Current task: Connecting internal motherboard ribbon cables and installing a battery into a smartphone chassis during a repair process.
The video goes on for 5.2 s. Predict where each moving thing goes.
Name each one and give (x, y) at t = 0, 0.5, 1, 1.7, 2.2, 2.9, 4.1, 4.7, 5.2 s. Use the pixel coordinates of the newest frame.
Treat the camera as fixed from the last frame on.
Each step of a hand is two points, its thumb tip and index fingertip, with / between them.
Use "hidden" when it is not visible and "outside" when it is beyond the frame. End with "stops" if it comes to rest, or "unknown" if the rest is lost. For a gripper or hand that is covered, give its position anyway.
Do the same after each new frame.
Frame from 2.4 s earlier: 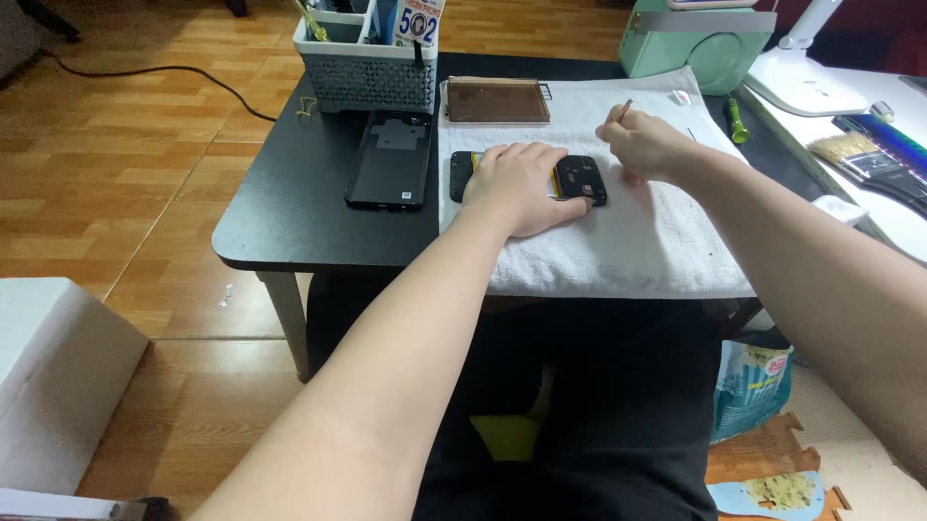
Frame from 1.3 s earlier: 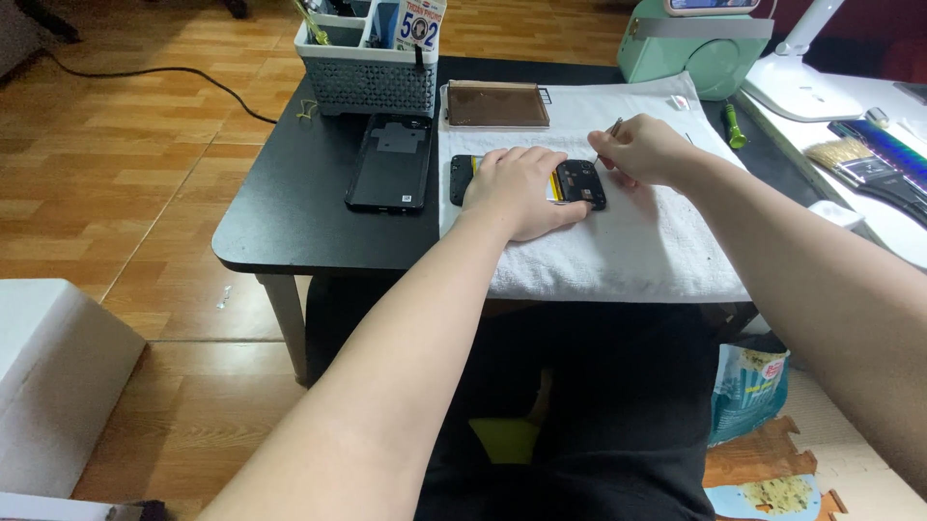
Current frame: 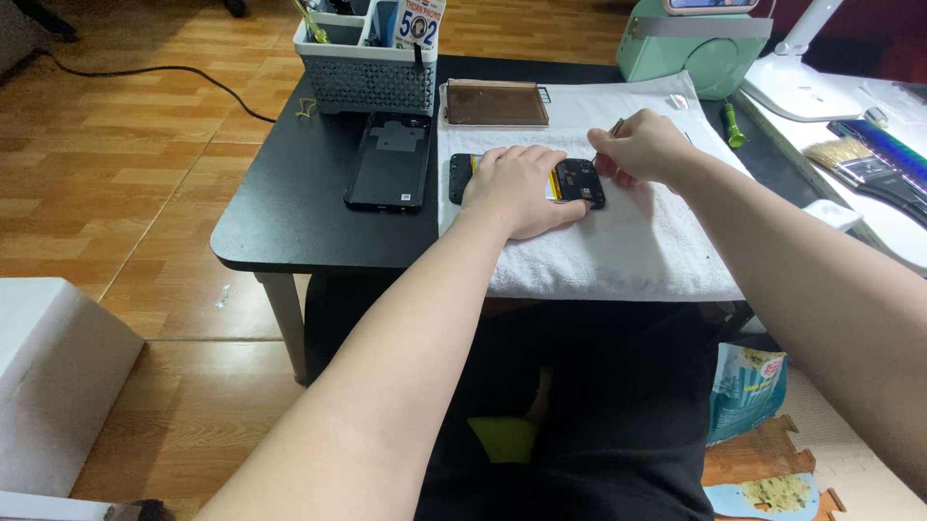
thin metal precision screwdriver: (611, 136) (604, 139) stops
right hand: (590, 134)/(600, 166) (585, 138)/(606, 151) (603, 137)/(599, 146) (589, 142)/(598, 159) (599, 135)/(605, 147) (586, 132)/(608, 134) (592, 132)/(588, 135) (590, 131)/(586, 124) (594, 125)/(588, 118)

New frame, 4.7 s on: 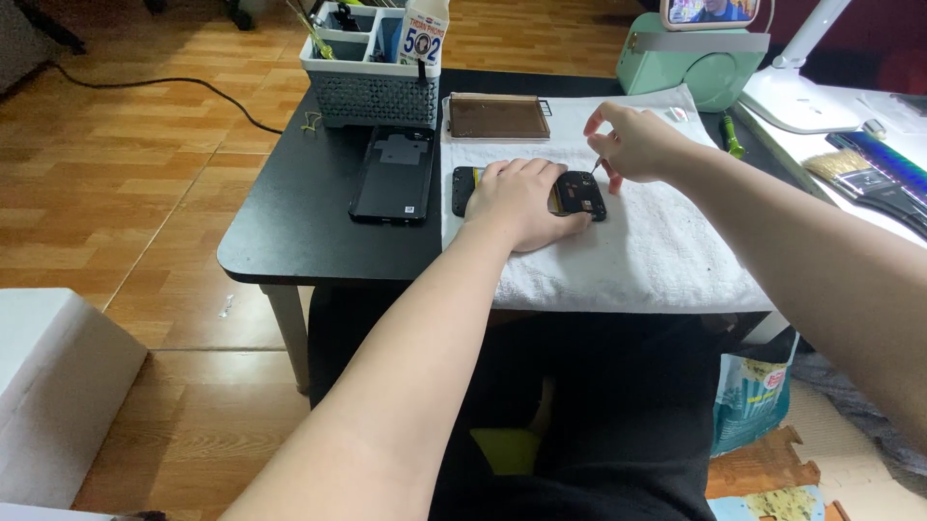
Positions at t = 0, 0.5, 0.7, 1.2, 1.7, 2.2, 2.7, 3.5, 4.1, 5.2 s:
thin metal precision screwdriver: (603, 153) (601, 156) (601, 156) (601, 156) (603, 157) (598, 160) (594, 162) (596, 163) (599, 167) (596, 189)
right hand: (590, 144)/(587, 137) (595, 139)/(589, 132) (593, 140)/(588, 131) (595, 141)/(589, 136) (595, 146)/(587, 139) (591, 142)/(586, 137) (582, 145)/(582, 131) (595, 148)/(583, 127) (603, 167)/(594, 164) (594, 174)/(592, 170)

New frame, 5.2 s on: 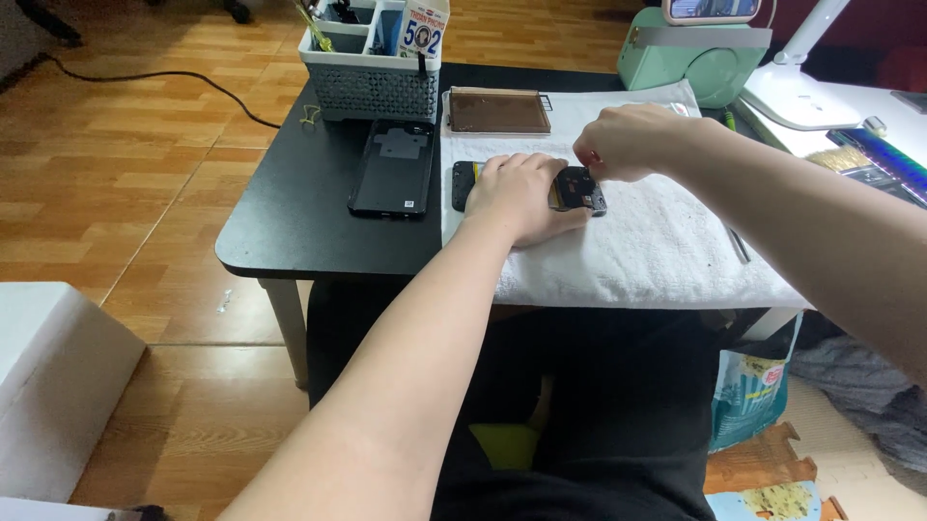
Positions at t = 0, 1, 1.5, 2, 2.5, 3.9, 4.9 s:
thin metal precision screwdriver: (597, 184) hidden hidden hidden (620, 163) (606, 165) (606, 164)
left hand: (595, 215)/(562, 163) (586, 206)/(562, 169) (587, 210)/(561, 175) (589, 213)/(558, 174) (595, 208)/(564, 164) (570, 184)/(568, 165) (573, 184)/(565, 165)
right hand: (594, 169)/(592, 165) (513, 119)/(517, 119) (487, 108)/(477, 109) (568, 105)/(569, 97) (624, 138)/(615, 160) (604, 156)/(607, 169) (589, 147)/(608, 166)

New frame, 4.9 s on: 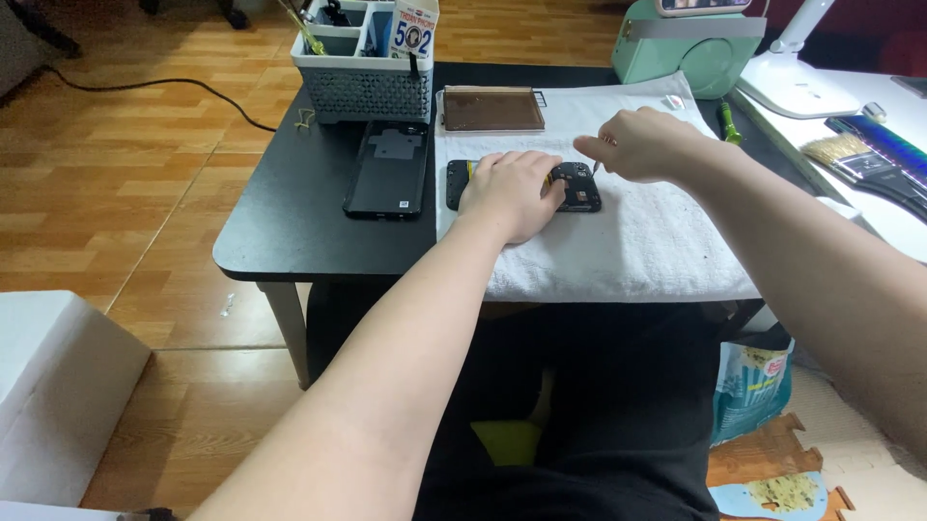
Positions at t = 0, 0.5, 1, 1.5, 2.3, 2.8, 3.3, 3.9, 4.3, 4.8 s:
thin metal precision screwdriver: (600, 159) (598, 158) (597, 164) (598, 162) (601, 158) (614, 180) (614, 184) (600, 166) (592, 155) (581, 142)
right hand: (582, 143)/(603, 161) (598, 164)/(588, 152) (594, 158)/(584, 147) (591, 156)/(579, 145) (581, 171)/(582, 161) (598, 178)/(596, 172) (594, 182)/(597, 174) (598, 171)/(596, 170) (597, 170)/(601, 171) (570, 121)/(564, 125)

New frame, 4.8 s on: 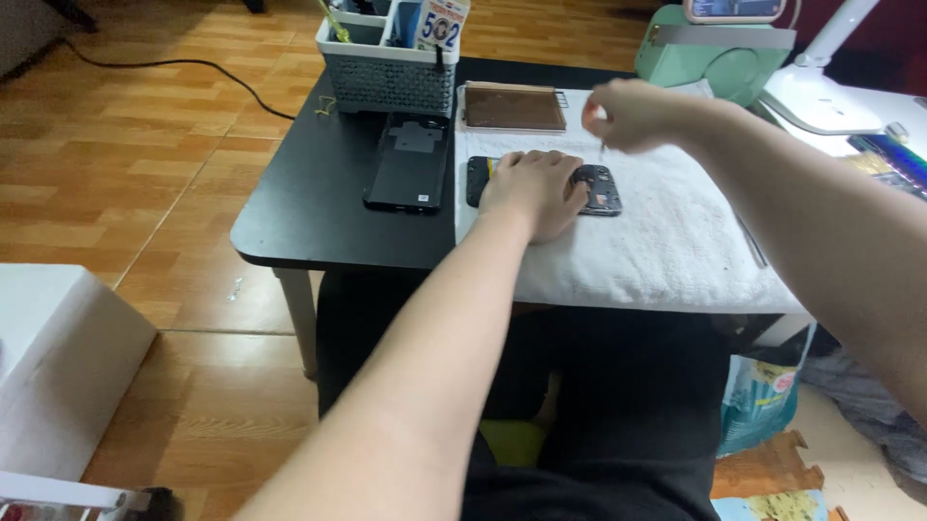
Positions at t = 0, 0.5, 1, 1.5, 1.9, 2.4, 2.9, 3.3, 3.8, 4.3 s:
thin metal precision screwdriver: (603, 145) (552, 136) (507, 129) (564, 142) (620, 155) (626, 185) (631, 187) (631, 188) (634, 175) (634, 176)
right hand: (594, 123)/(586, 127) (503, 103)/(502, 105) (506, 113)/(501, 113) (509, 90)/(515, 84) (618, 131)/(618, 159) (628, 156)/(623, 182) (625, 162)/(623, 188) (626, 165)/(622, 191) (619, 167)/(630, 187) (617, 180)/(626, 193)

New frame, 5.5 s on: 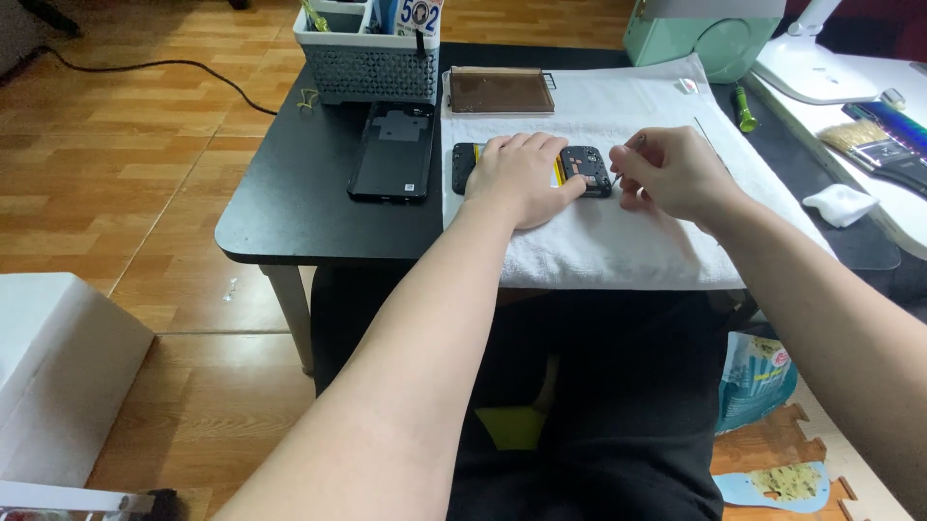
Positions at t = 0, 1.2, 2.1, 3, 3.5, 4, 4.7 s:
right hand: (616, 156)/(613, 176) (605, 180)/(619, 192) (603, 171)/(608, 146) (615, 160)/(607, 138) (606, 158)/(606, 139) (601, 160)/(607, 139) (611, 173)/(606, 160)

